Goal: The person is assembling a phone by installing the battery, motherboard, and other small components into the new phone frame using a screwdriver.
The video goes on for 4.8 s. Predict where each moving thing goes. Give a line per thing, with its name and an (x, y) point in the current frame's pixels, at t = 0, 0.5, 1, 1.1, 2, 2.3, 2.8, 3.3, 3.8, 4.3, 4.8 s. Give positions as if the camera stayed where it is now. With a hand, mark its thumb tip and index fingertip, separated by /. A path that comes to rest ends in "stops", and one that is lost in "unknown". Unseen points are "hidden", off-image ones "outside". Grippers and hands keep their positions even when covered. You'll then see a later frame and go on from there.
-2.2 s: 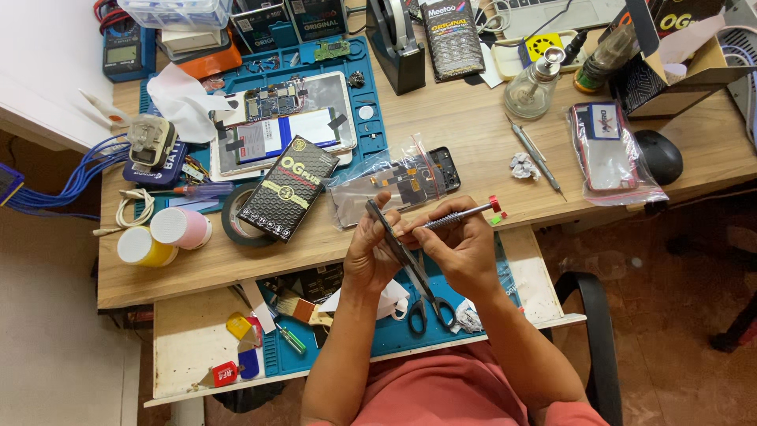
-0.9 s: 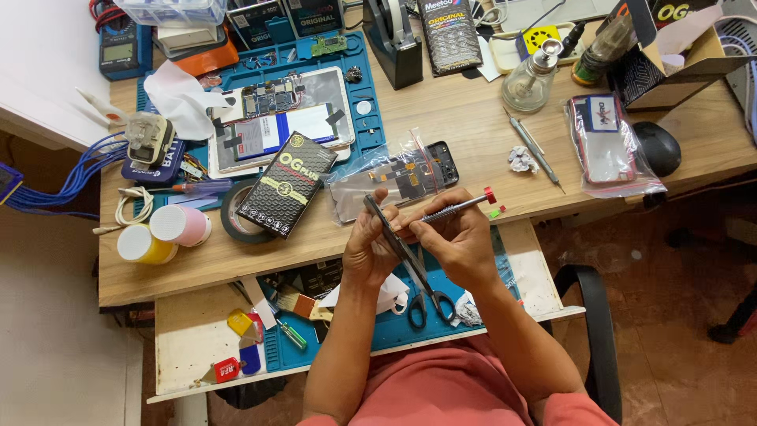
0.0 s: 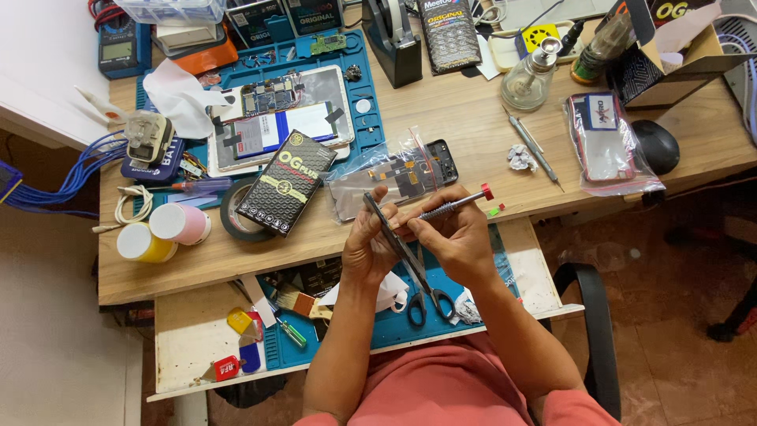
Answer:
black Oppo phone with open back: (392, 233) (393, 234) (390, 225) (390, 227) (480, 136) (473, 139) (473, 141) (469, 140) (475, 145) stops
silver precision screwdriver with red cap: (454, 205) (465, 200) (448, 238) (444, 239) (522, 125) (515, 125) (504, 127) (500, 129) (487, 137) (443, 114) (390, 89)
left hand: (382, 221)/(385, 192) (382, 220)/(385, 190) (388, 204)/(372, 182) (391, 208)/(372, 185) (417, 213)/(403, 183) (415, 218)/(403, 191) (419, 222)/(409, 195) (487, 218)/(471, 180) (492, 208)/(472, 176) (451, 252)/(439, 224) (421, 264)/(408, 238)
right hand: (411, 229)/(425, 214) (424, 220)/(438, 206) (410, 260)/(412, 233) (409, 249)/(410, 236) (492, 147)/(494, 144) (488, 147)/(491, 145) (488, 155)/(497, 148) (485, 157)/(496, 147) (490, 155)/(495, 154) (454, 130)/(449, 120) (394, 108)/(402, 106)

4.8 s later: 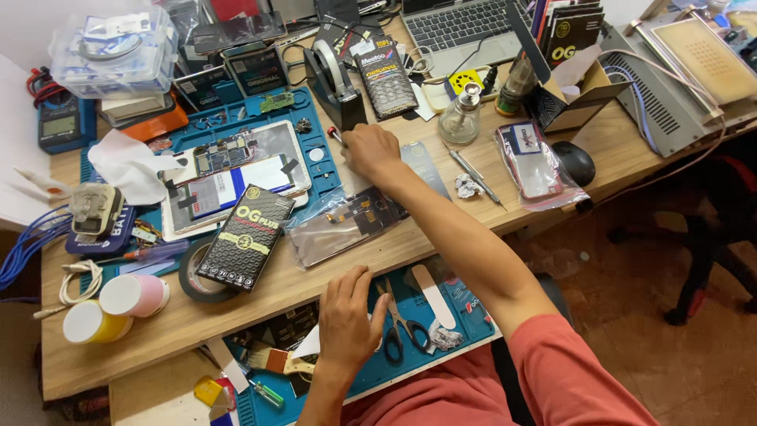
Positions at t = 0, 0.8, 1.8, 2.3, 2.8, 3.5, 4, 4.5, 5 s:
black OG Plus box with white barcode sticker: (572, 44) (572, 44) (572, 44) (568, 44) (593, 62) (623, 27) (465, 234) (379, 272) (378, 275)
left hand: (387, 300)/(371, 276) (388, 310)/(376, 285) (388, 309)/(371, 282) (385, 291)/(372, 275) (386, 294)/(371, 275) (385, 295)/(370, 274) (400, 247)/(421, 222) (376, 273)/(380, 259) (375, 276)/(379, 264)
right hand: (344, 155)/(351, 152) (497, 182)/(499, 181) (644, 12)/(635, 3) (583, 40)/(583, 19) (618, 74)/(606, 69) (693, 8)/(649, 2) (481, 191)/(479, 208) (413, 233)/(398, 205) (407, 244)/(394, 220)

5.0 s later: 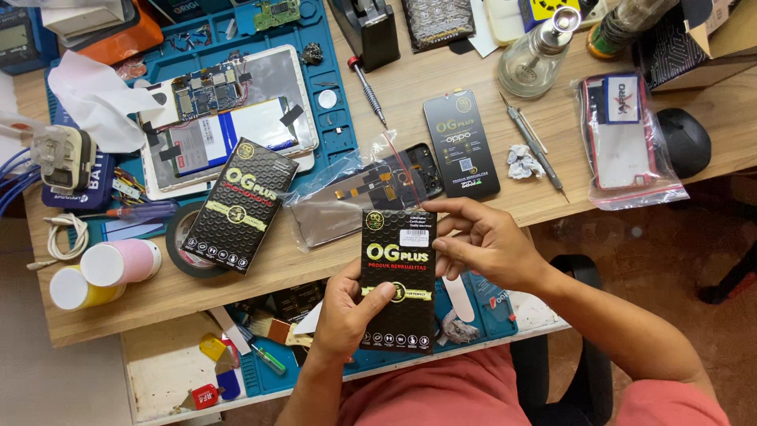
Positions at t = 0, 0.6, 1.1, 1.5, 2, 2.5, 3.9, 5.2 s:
black OG Plus box: (240, 205) (240, 205) (240, 205) (240, 205) (240, 205) (240, 205) (244, 191) (239, 142)
black OG Plus box with white barcode sticker: (397, 280) (397, 274) (397, 274) (398, 273) (400, 271) (396, 269) (351, 165) (273, 113)
left hand: (393, 291)/(400, 267) (398, 284)/(400, 269) (399, 285)/(398, 267) (400, 286)/(400, 269) (402, 287)/(403, 268) (398, 288)/(399, 266) (235, 197)/(197, 168) (352, 312)/(346, 272)
right hand: (439, 250)/(425, 213) (439, 247)/(426, 208) (438, 247)/(425, 211) (437, 249)/(426, 210) (439, 248)/(426, 209) (437, 263)/(435, 196) (354, 195)/(360, 156) (279, 128)/(299, 93)

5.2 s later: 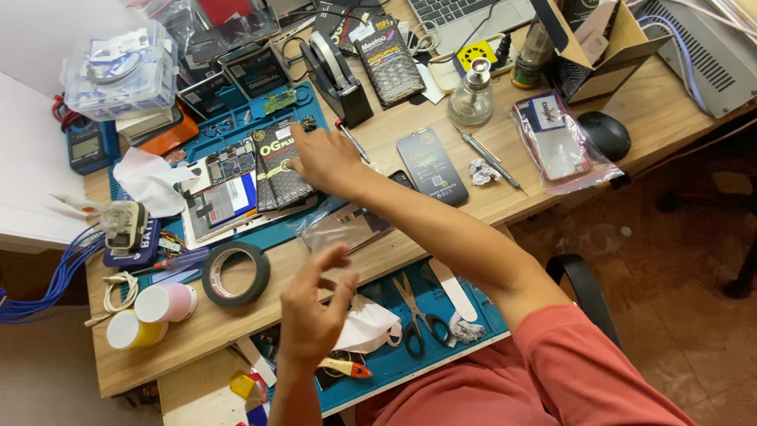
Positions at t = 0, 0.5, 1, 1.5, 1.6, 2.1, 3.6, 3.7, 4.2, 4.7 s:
black Oppo phone with open back: (432, 168) (432, 168) (432, 168) (432, 168) (432, 168) (419, 169) (407, 189) (384, 203) (361, 226) (360, 227)
left hand: (356, 282)/(348, 253) (453, 405)/(453, 409) (480, 404)/(474, 400) (464, 309)/(452, 285) (469, 262)/(443, 226) (476, 239)/(442, 209) (376, 219)/(376, 192) (353, 224)/(365, 196) (341, 235)/(351, 216) (339, 236)/(350, 217)
right hand: (289, 169)/(301, 143) (469, 216)/(463, 205) (491, 225)/(489, 216) (438, 177)/(449, 151) (440, 175)/(448, 147) (439, 169)/(454, 143) (425, 199)/(439, 156) (404, 215)/(415, 169) (380, 238)/(387, 192) (433, 199)/(409, 200)

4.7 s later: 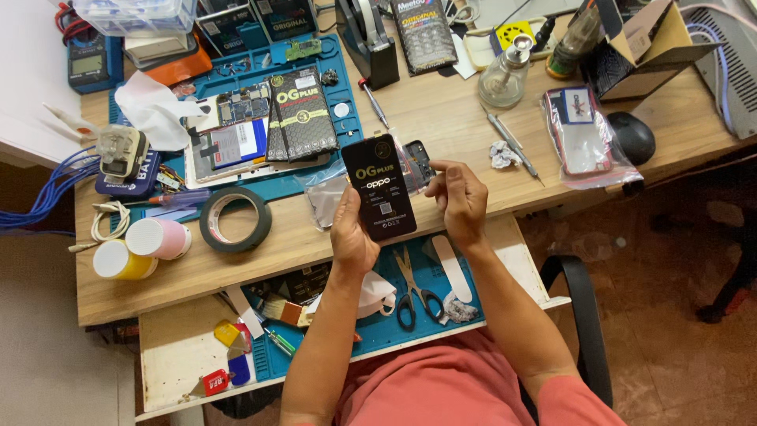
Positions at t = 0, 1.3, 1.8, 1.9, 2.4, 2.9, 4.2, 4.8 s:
black Oppo phone with open back: (378, 187) (376, 188) (373, 188) (371, 188) (389, 185) (368, 203) (368, 206) (399, 184)
left hand: (353, 195)/(367, 177) (353, 194)/(368, 178) (348, 198)/(361, 180) (348, 197)/(361, 179) (351, 202)/(364, 172) (411, 233)/(378, 183) (394, 244)/(373, 182) (360, 223)/(379, 188)
right hand: (455, 171)/(429, 170) (435, 178)/(427, 180) (393, 214)/(398, 193) (389, 215)/(391, 198) (405, 213)/(408, 197) (399, 220)/(392, 214) (390, 230)/(386, 221) (421, 203)/(418, 195)

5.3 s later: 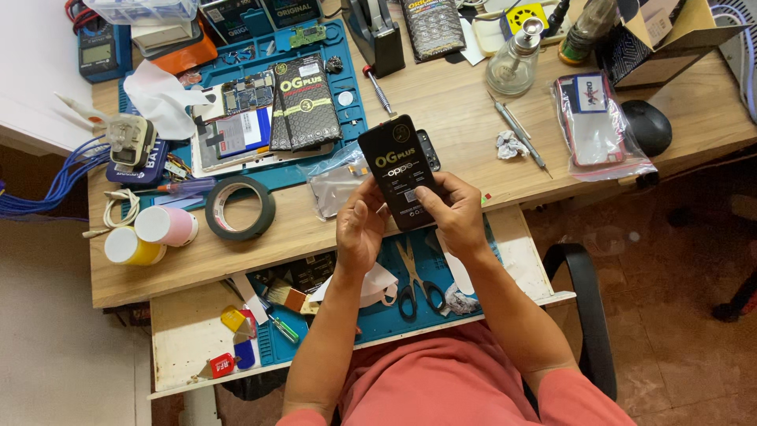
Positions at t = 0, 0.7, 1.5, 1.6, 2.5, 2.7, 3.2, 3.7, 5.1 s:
black Oppo phone with open back: (401, 173) (400, 174) (400, 177) (400, 177) (401, 177) (401, 177) (400, 177) (399, 178) (362, 198)
left hand: (359, 209)/(378, 177) (358, 208)/(379, 178) (358, 206)/(377, 177) (359, 206)/(378, 177) (360, 207)/(378, 179) (360, 207)/(378, 179) (364, 203)/(380, 176) (366, 206)/(378, 178) (322, 214)/(366, 180)
right hand: (418, 192)/(415, 184) (417, 196)/(416, 188) (417, 199)/(415, 191) (417, 198)/(415, 190) (415, 199)/(413, 190) (415, 200)/(414, 192) (415, 198)/(414, 188) (415, 199)/(414, 189) (399, 249)/(393, 219)

